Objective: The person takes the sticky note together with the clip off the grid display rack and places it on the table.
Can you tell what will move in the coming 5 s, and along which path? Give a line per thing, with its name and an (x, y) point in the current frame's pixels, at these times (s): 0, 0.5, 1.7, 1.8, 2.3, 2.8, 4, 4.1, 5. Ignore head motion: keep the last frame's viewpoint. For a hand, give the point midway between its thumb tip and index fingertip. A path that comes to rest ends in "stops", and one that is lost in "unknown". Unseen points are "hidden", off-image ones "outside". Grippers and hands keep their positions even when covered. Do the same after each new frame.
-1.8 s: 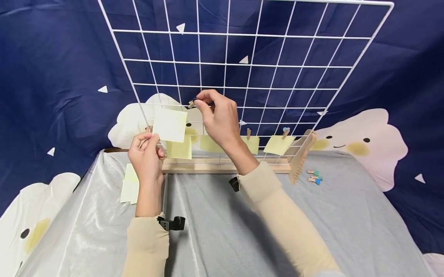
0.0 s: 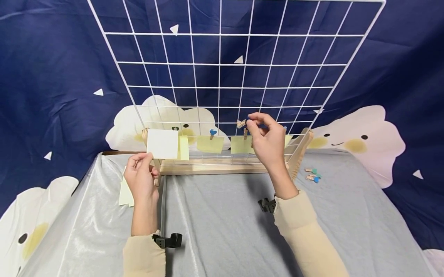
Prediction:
yellow sticky note: (162, 144) (163, 152) (166, 168) (167, 169) (168, 172) (169, 177) (173, 186) stops
wooden clip with dark blue heart: (242, 123) (252, 129) (298, 143) (302, 144) (316, 149) (318, 155) (311, 169) stops
left hand: (156, 154) (156, 162) (160, 177) (160, 177) (162, 181) (163, 186) (166, 192) stops
right hand: (253, 120) (263, 126) (309, 141) (313, 142) (326, 149) (328, 154) (319, 167) stops

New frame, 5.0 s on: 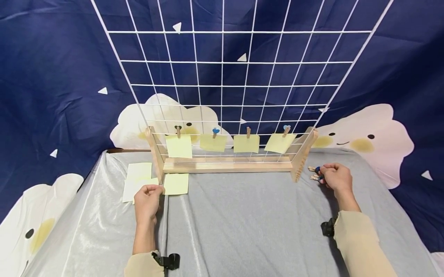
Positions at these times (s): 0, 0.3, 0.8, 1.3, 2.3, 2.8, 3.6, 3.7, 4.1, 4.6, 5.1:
left hand: (167, 188) (166, 184) (173, 178) (177, 173) (175, 166) (176, 162) (177, 157) (176, 157) (175, 155) stops
right hand: (326, 166) (325, 164) (326, 156) (321, 149) (299, 138) (269, 137) (228, 135) (223, 135) (211, 135) (199, 135) (189, 133)

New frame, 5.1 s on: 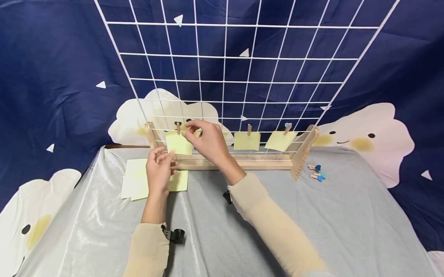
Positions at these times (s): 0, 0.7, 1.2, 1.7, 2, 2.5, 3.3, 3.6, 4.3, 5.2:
yellow sticky note: (179, 142) (179, 142) (175, 143) (175, 143) (176, 143) (177, 144) (180, 146) (181, 146) (181, 149) (186, 159)
wooden clip with dark green heart: (178, 127) (178, 125) (177, 127) (178, 128) (179, 128) (182, 127) (190, 129) (198, 133) (228, 135) (273, 146)
left hand: (174, 150) (176, 148) (178, 149) (176, 149) (176, 149) (176, 151) (176, 154) (177, 155) (178, 158) (182, 169)
right hand: (190, 129) (181, 125) (182, 127) (183, 129) (183, 129) (187, 128) (198, 129) (208, 131) (238, 133) (283, 146)

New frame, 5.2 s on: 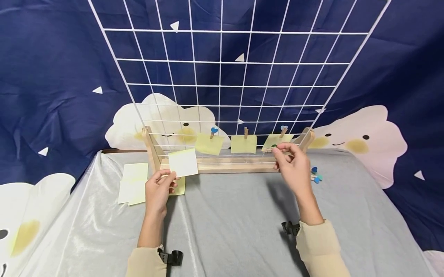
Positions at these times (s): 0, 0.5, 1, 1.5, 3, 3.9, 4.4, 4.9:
yellow sticky note: (183, 163) (185, 167) (188, 169) (191, 176) (195, 179) (199, 183) stops
wooden clip with dark green heart: (270, 148) (287, 151) (306, 156) (318, 160) (312, 169) stops
left hand: (180, 173) (181, 177) (184, 179) (186, 183) (188, 185) (188, 185) (185, 182) (186, 177)
right hand: (280, 148) (300, 152) (318, 157) (327, 161) (322, 172) (319, 165) (314, 160) (298, 154)

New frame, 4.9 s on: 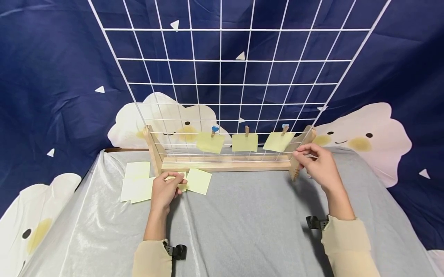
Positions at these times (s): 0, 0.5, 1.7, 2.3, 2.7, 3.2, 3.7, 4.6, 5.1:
left hand: (188, 176) (190, 169) (199, 155) (202, 149) (204, 148) (206, 148) (206, 150) (205, 150) (204, 154)
right hand: (300, 152) (277, 147) (234, 137) (221, 132) (217, 129) (218, 128) (218, 129) (221, 132) (225, 129)

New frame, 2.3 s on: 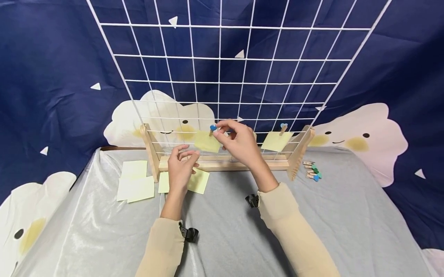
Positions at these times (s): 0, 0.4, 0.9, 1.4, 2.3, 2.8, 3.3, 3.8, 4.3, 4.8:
yellow sticky note: (207, 142) (207, 142) (207, 142) (206, 144) (206, 144) (206, 146) (208, 148) (208, 151) (208, 160) (209, 166)
wooden clip with bright blue heart: (213, 129) (212, 129) (213, 128) (213, 129) (215, 132) (216, 131) (220, 132) (230, 134) (246, 139) (279, 140)
left hand: (199, 148) (201, 147) (204, 148) (204, 149) (202, 149) (202, 153) (202, 155) (203, 160) (203, 167) (204, 175)
right hand: (219, 131) (215, 128) (216, 127) (216, 128) (219, 131) (223, 128) (228, 129) (237, 132) (254, 137) (287, 139)

